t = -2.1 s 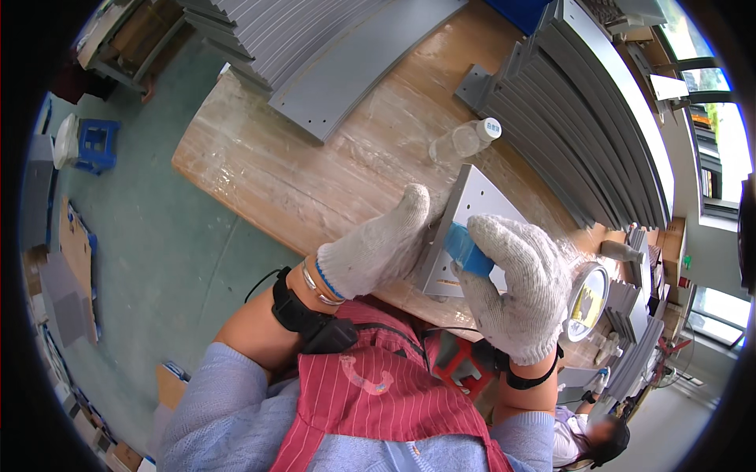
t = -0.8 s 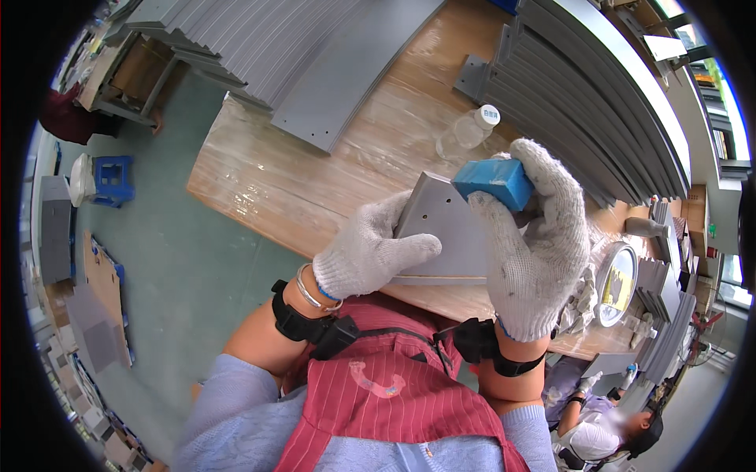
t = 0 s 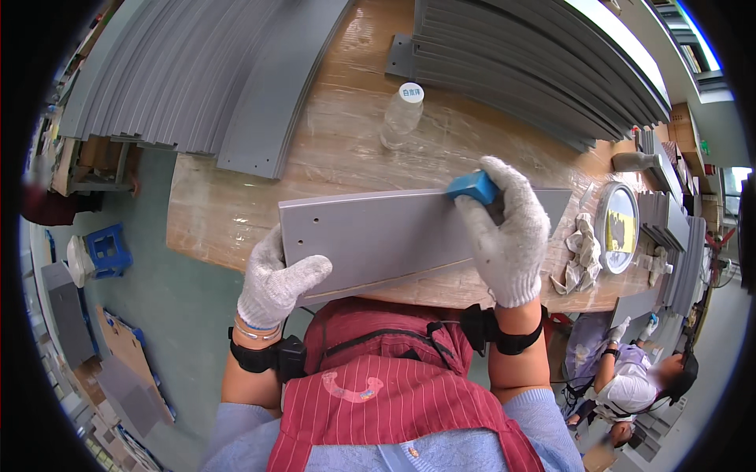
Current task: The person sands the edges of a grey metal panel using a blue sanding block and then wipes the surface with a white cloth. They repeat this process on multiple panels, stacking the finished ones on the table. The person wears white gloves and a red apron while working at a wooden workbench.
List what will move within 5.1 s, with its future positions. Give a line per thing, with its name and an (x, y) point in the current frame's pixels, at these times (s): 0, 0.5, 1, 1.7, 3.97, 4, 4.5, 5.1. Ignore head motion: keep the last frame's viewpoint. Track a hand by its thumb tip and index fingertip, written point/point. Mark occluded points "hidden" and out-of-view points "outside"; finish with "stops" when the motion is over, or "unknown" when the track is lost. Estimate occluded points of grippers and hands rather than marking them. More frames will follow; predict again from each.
long grey panel with groove: (437, 230) (396, 237) (421, 234) (407, 239) (452, 205) (452, 206) (471, 217) (468, 218)
blue sanding block: (472, 188) (460, 186) (579, 194) (577, 188) (486, 262) (491, 261) (452, 282) (371, 320)
left hand: (325, 263)/(319, 222) (278, 261)/(269, 225) (260, 255)/(247, 217) (252, 257)/(243, 226) (317, 216)/(321, 197) (319, 215)/(323, 198) (353, 214)/(361, 200) (370, 218)/(385, 200)
right hand: (464, 199)/(485, 164) (455, 196)/(474, 162) (576, 195)/(586, 186) (580, 190)/(580, 180) (489, 259)/(516, 246) (490, 260)/(519, 247) (437, 291)/(471, 271) (368, 329)/(381, 306)

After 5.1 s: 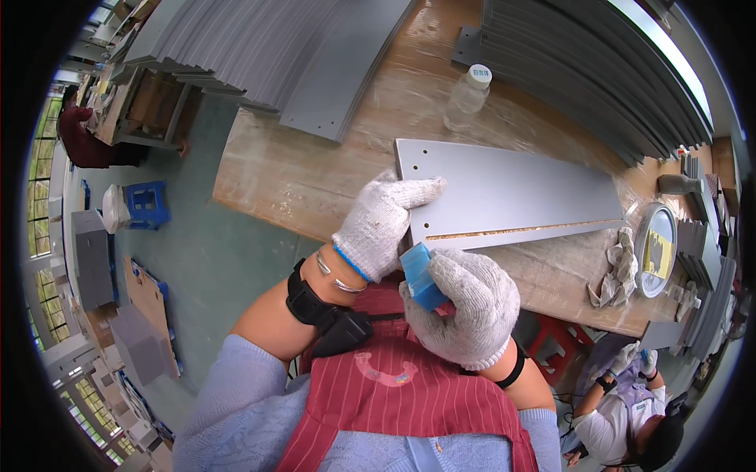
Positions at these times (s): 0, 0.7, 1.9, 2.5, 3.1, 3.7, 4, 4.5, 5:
long grey panel with groove: (526, 197) (568, 193) (527, 191) (512, 163) (489, 183) (496, 192) (490, 210) (457, 212) (552, 199)
blue sanding block: (423, 277) (501, 298) (595, 250) (431, 275) (440, 43) (433, 85) (419, 105) (452, 131) (463, 145)
left hand: (434, 182)/(448, 170) (490, 203)/(504, 181) (430, 181)/(481, 131) (452, 190)/(442, 122) (404, 196)/(433, 146) (423, 211)/(441, 158) (428, 221)/(446, 166) (413, 212)/(426, 164) (383, 204)/(392, 163)
right hand: (415, 289)/(438, 259) (469, 301)/(514, 300) (600, 269)/(611, 215) (434, 293)/(426, 239) (437, 63)/(438, 10) (433, 129)/(416, 46) (440, 135)/(389, 59) (443, 146)/(467, 95) (454, 161)/(477, 114)

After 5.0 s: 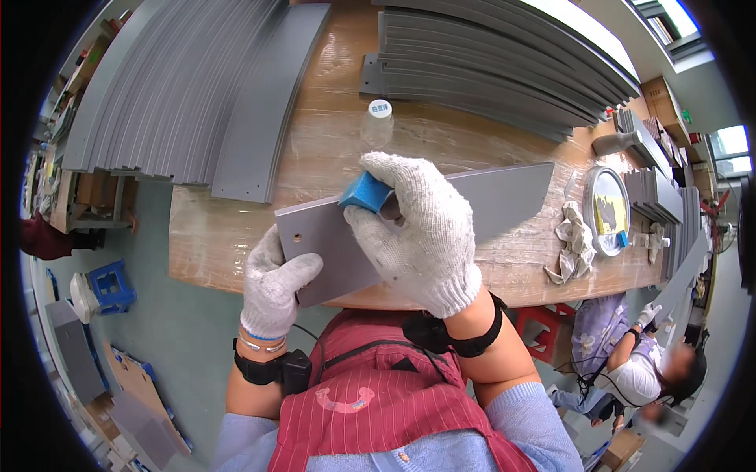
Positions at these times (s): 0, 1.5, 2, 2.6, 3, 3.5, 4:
long grey panel with groove: (472, 212) (403, 224) (387, 223) (395, 217) (400, 215) (412, 215) (422, 214)
blue sanding block: (366, 194) (558, 162) (540, 187) (551, 212) (544, 215) (533, 219) (507, 229)
left hand: (312, 262)/(313, 219) (244, 265)/(242, 233) (230, 251)/(240, 240) (243, 231)/(256, 227) (249, 228)/(262, 223) (259, 230)/(271, 225) (275, 223)/(292, 217)
right hand: (363, 210)/(372, 161) (560, 162)/(558, 156) (538, 189)/(541, 183) (547, 212)/(553, 208) (536, 216)/(550, 211) (523, 219)/(540, 213) (494, 234)/(516, 221)

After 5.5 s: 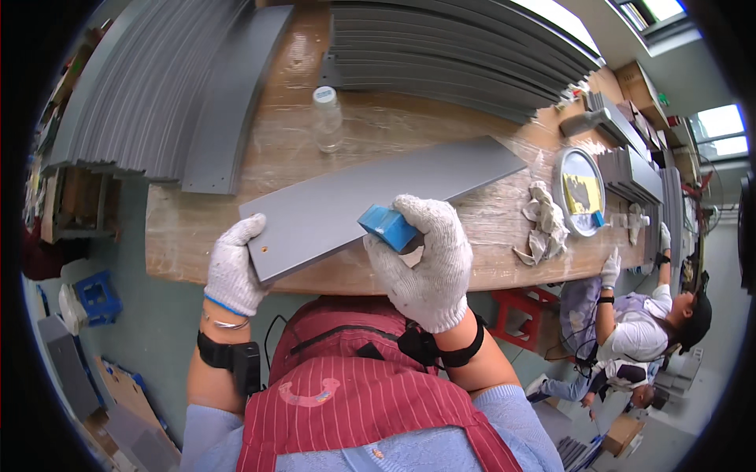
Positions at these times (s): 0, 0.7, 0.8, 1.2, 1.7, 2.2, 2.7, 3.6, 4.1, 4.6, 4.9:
long grey panel with groove: (384, 191) (367, 199) (366, 200) (378, 212) (383, 205) (384, 221) (382, 218) (375, 216) (390, 219) (410, 206) (410, 214)
blue sanding block: (387, 227) (587, 215) (577, 212) stops
white cloth: (543, 223) (543, 223) (543, 223) (537, 218) (402, 193) (513, 193) (452, 190) (269, 274) (378, 313) (388, 291) (329, 241)
left hand: (259, 213)/(281, 208) (236, 230)/(238, 221) (237, 233)/(239, 224) (255, 247)/(255, 239) (255, 254)/(253, 247) (260, 252)/(259, 244) (236, 236)/(268, 234) (244, 233)/(279, 232) (274, 245)/(287, 238) (305, 279)/(309, 247) (285, 258)/(296, 238)
right hand: (380, 238)/(408, 197) (581, 210)/(592, 209) (575, 209)/(585, 208) (539, 231)/(545, 216) (395, 209)/(388, 194) (526, 184)/(527, 174) (452, 181)/(462, 164) (293, 311)/(273, 292) (374, 258)/(364, 268) (380, 247)/(371, 242) (320, 254)/(318, 217)

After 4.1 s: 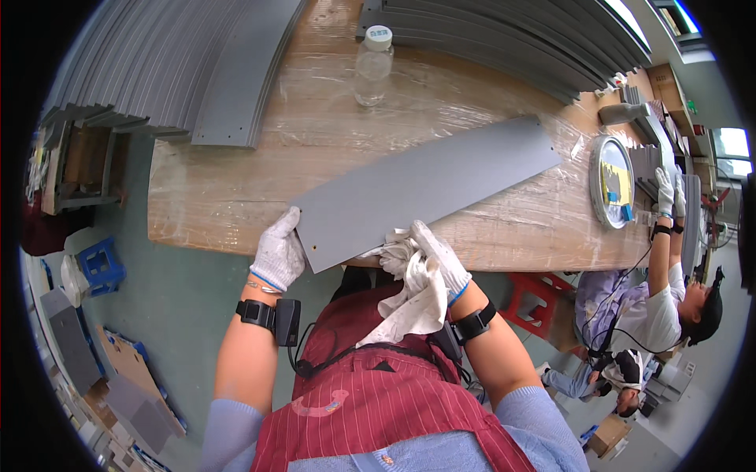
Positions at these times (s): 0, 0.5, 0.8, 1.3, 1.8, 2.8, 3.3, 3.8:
long grey panel with groove: (431, 185) (460, 172) (455, 182) (425, 194) (428, 193) (414, 188) (401, 189) (426, 185)
white cloth: (411, 289) (428, 265) (360, 206) (496, 161) (589, 156) (277, 184) (425, 158) (276, 182)
left hand: (296, 208)/(311, 200) (334, 248)/(342, 211) (311, 223)/(324, 200) (295, 222)/(299, 212) (277, 217)/(291, 214) (258, 200)/(299, 185) (322, 229)/(323, 191) (317, 235)/(313, 205)
right hand: (410, 228)/(397, 238) (429, 216)/(418, 210) (358, 219)/(360, 175) (517, 149)/(521, 130) (583, 151)/(578, 137) (278, 214)/(272, 191) (426, 130)/(430, 106) (291, 201)/(278, 187)

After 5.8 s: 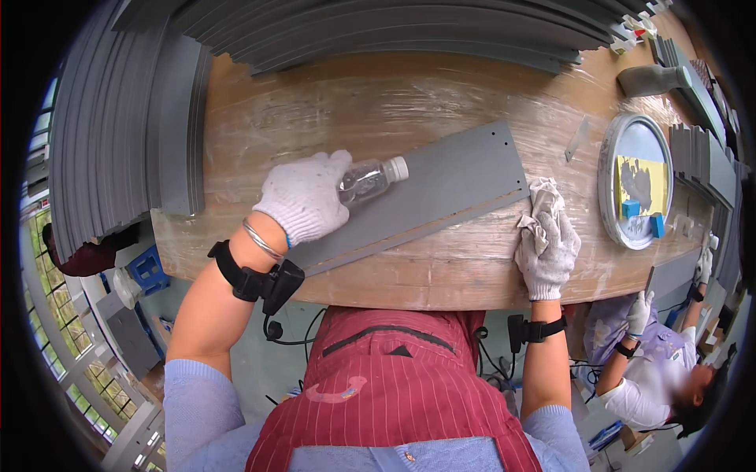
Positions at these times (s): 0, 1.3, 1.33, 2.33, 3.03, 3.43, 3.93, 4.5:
long grey panel with groove: (408, 203) (374, 222) (377, 222) (384, 226) (387, 220) (369, 223) stops
white cloth: (542, 222) (446, 135) (414, 140) (532, 121) (573, 146) (390, 168) (494, 129) (463, 138)
clear plastic bottle with white cap: (364, 182) (223, 152) stops
left hand: (336, 197)/(336, 166) (248, 266)/(241, 264) (254, 271)/(249, 272) (252, 272)/(246, 275) (250, 266)/(244, 271) (253, 267)/(247, 271) (254, 266)/(249, 271) (248, 268)/(244, 273)
right hand: (531, 233)/(544, 215) (420, 166)/(435, 136) (395, 173)/(412, 142) (514, 113)/(537, 94) (578, 157)/(587, 140) (360, 189)/(359, 147) (477, 124)/(503, 104) (459, 154)/(467, 126)

